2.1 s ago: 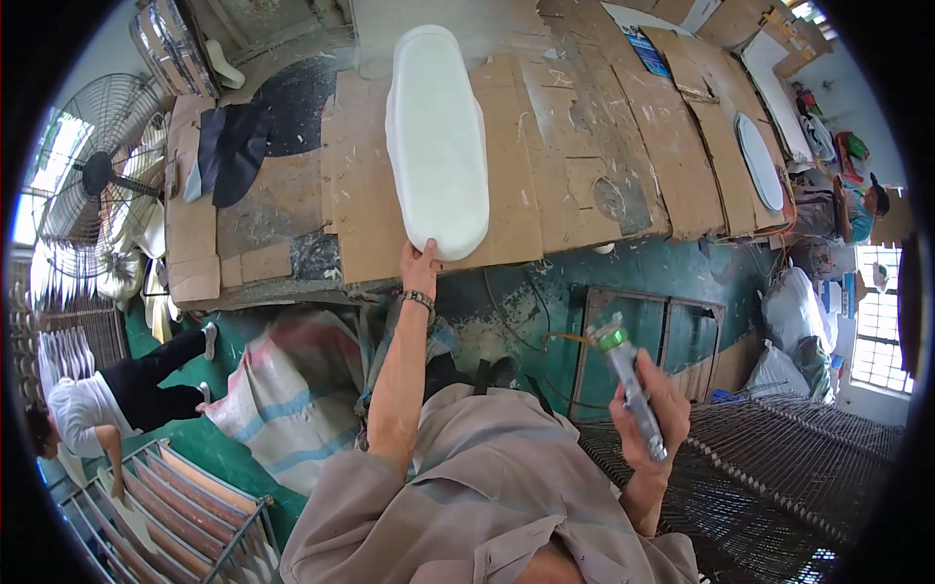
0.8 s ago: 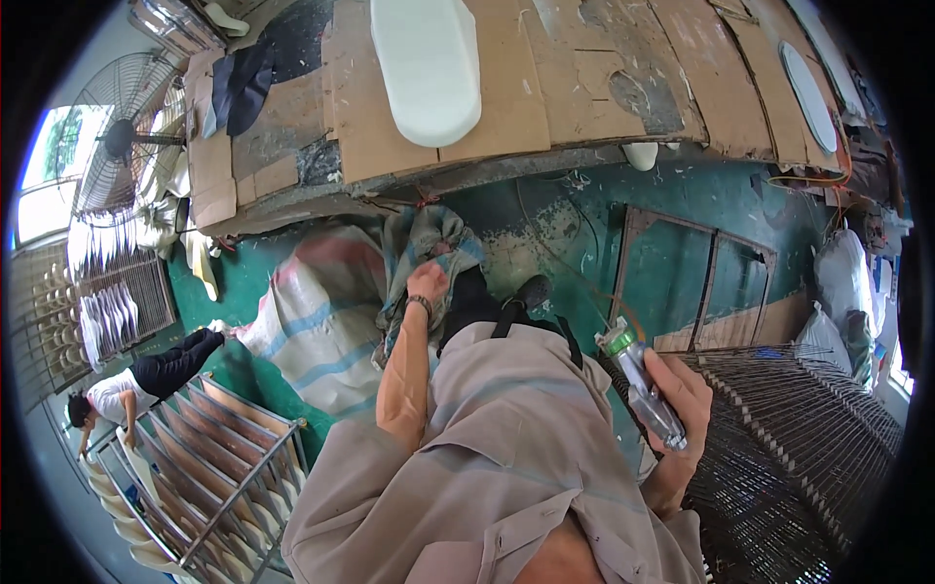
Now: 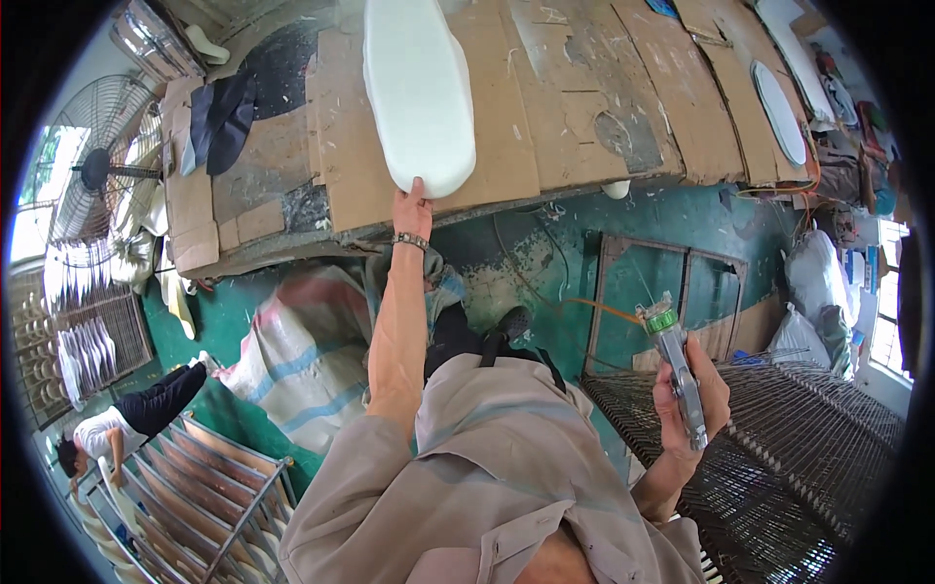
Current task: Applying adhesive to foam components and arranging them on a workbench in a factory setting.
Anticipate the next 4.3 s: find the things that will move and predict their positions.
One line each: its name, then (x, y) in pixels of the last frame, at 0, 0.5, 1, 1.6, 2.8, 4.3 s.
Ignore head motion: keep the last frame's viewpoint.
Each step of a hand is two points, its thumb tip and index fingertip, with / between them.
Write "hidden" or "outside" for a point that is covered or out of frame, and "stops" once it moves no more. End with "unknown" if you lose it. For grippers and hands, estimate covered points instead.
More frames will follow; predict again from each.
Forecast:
metal spray gun with green collar: (676, 368) (597, 314) (529, 288) (512, 284) (593, 265) (655, 398)
white molded foam pad: (419, 91) (356, 71) (300, 82) (202, 175) stops
white molded foam pad: hidden hidden (266, 59) (266, 59) (376, 49) (473, 110)
left hand: (414, 178)/(412, 171) (391, 154)/(380, 136) (328, 171)/(321, 153) (287, 197)/(297, 191) (414, 170)/(394, 169) (402, 258)/(405, 254)
right hand: (657, 381)/(689, 334) (587, 337)/(606, 277) (523, 311)/(533, 250) (510, 302)/(518, 242) (572, 291)/(604, 231) (653, 412)/(664, 368)

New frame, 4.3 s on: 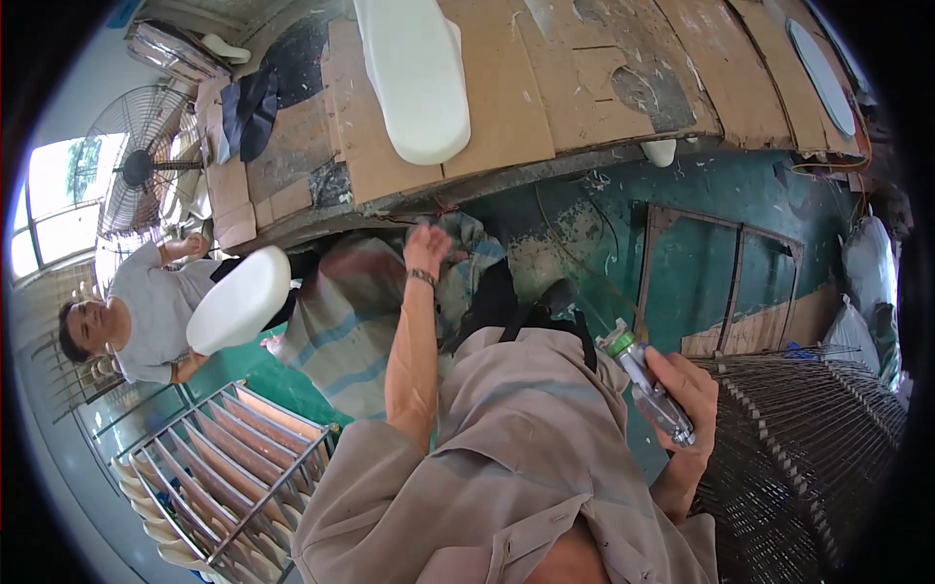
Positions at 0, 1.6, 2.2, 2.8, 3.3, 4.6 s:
metal spray gun with green collar: (646, 383) (407, 101) (431, 132) (514, 209) (524, 270) (533, 37)
white molded foam pad: (415, 73) (275, 130) (195, 255) (195, 255) hidden hidden
white molded foam pad: (296, 2) (296, 2) (324, 28) (349, 41) (362, 52) (272, 6)
left hand: (423, 227)/(427, 223) (380, 174)/(386, 171) (410, 127)/(415, 124) (413, 137)/(417, 129) (412, 140)/(416, 130) (369, 134)/(360, 127)
right hand: (645, 399)/(658, 346) (493, 182)/(509, 116) (512, 206)/(536, 143) (565, 275)/(586, 211) (573, 325)/(595, 257) (556, 71)/(559, 41)

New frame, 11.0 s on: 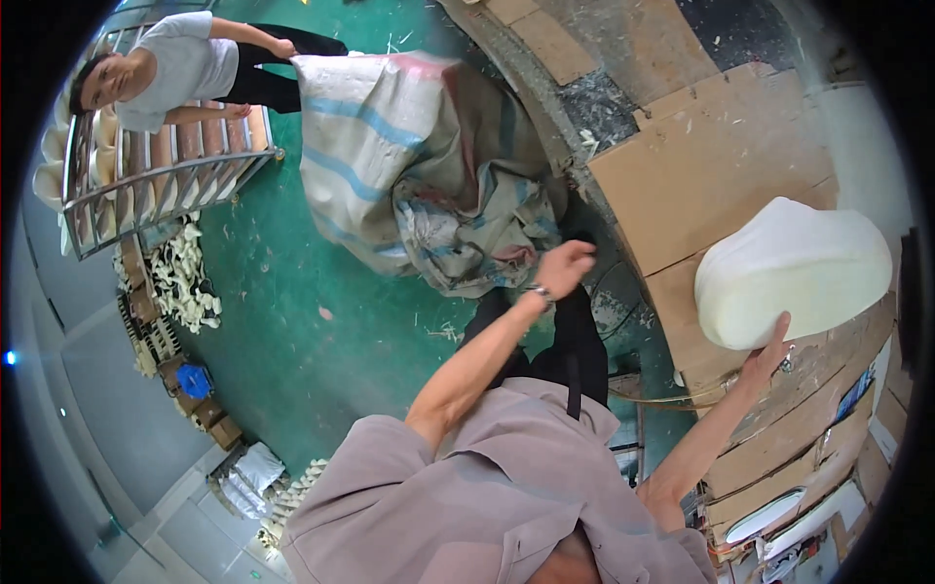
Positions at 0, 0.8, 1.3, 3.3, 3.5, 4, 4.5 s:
striped woven sack: (424, 168) (414, 188) (410, 189) (178, 179) (146, 203) (239, 162) (277, 128)
left hand: (593, 263)/(593, 251) (349, 219)/(332, 219) (338, 224)/(336, 224) unknown
right hand: (789, 317)/(794, 315) (461, 340)/(470, 320) (445, 344)/(455, 327) (198, 319)/(213, 320) (174, 335)/(189, 336) (175, 324)/(175, 304) (294, 199)/(315, 143)

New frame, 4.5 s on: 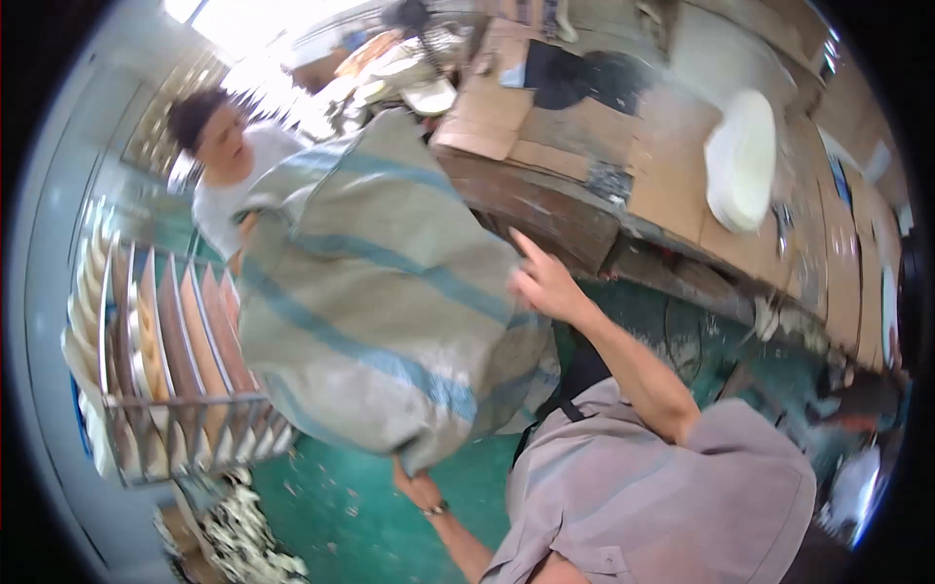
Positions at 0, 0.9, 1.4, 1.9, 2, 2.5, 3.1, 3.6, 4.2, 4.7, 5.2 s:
striped woven sack: (387, 299) (307, 343) (349, 323) (350, 337) (303, 372) (480, 42) stops
stack of cream foam pads: hidden hidden hidden hidden hidden (501, 317) (501, 317) (495, 325) (528, 276) (629, 215) (681, 171)
left hand: (410, 460)/(395, 440) outside (518, 428)/(495, 422) (409, 516)/(386, 525) (350, 574)/(334, 582) (492, 487)/(490, 491) (494, 385)/(490, 390) (472, 363)/(478, 360) (481, 337)/(502, 316) (543, 262)/(572, 239) (670, 154)/(683, 152)
right hand: (516, 270)/(512, 228) (491, 377)/(475, 371) (508, 417)/(501, 413) (513, 397)/(501, 372) (545, 367)/(539, 342) (616, 362)/(615, 353) (569, 323)/(572, 310) (522, 302)/(519, 296) (575, 254)/(577, 252) (675, 169)/(667, 157) (730, 160)/(727, 128)

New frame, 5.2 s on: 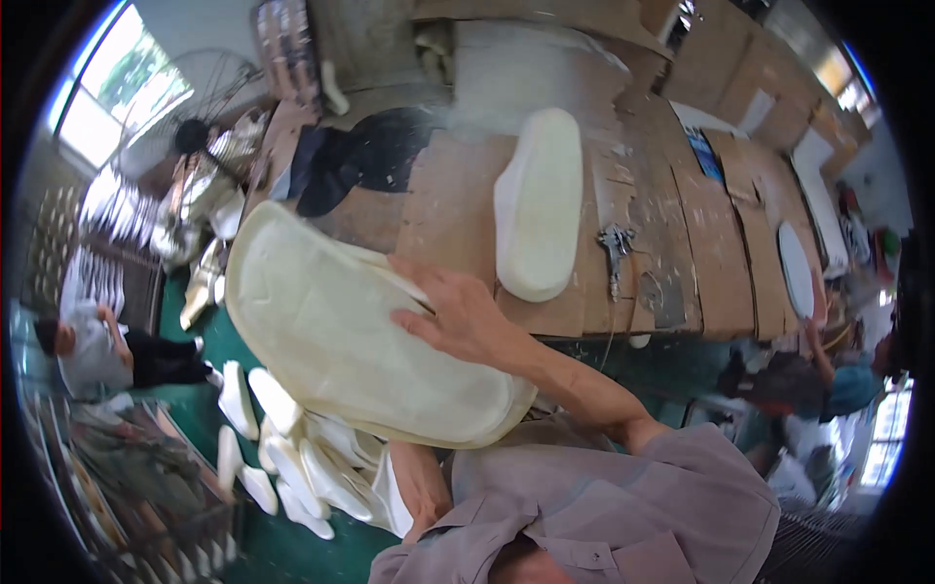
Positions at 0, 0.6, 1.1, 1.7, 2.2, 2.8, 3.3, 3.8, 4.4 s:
metal spray gun with green collar: (615, 254) (615, 254) (615, 254) (615, 254) (611, 244) (670, 316) (665, 361) (662, 391) (672, 426)
stack of cream foam pads: (365, 333) (438, 192) (498, 166) (541, 177) (549, 172) (559, 183) (563, 188) stops
left hand: (395, 273)/(426, 252) (346, 268)/(368, 233) (421, 212)/(428, 199) (530, 193)/(499, 182) (533, 200)/(502, 194) (527, 279)/(507, 253) (518, 283)/(519, 275) (518, 272)/(519, 263) (501, 275)/(513, 271)
right hand: (408, 312)/(404, 262) (463, 319)/(476, 238) (567, 230)/(546, 205) (578, 237)/(582, 220) (608, 268)/(618, 252) (660, 327)/(666, 317) (644, 378)/(677, 335) (645, 412)/(689, 357) (659, 442)/(693, 401)

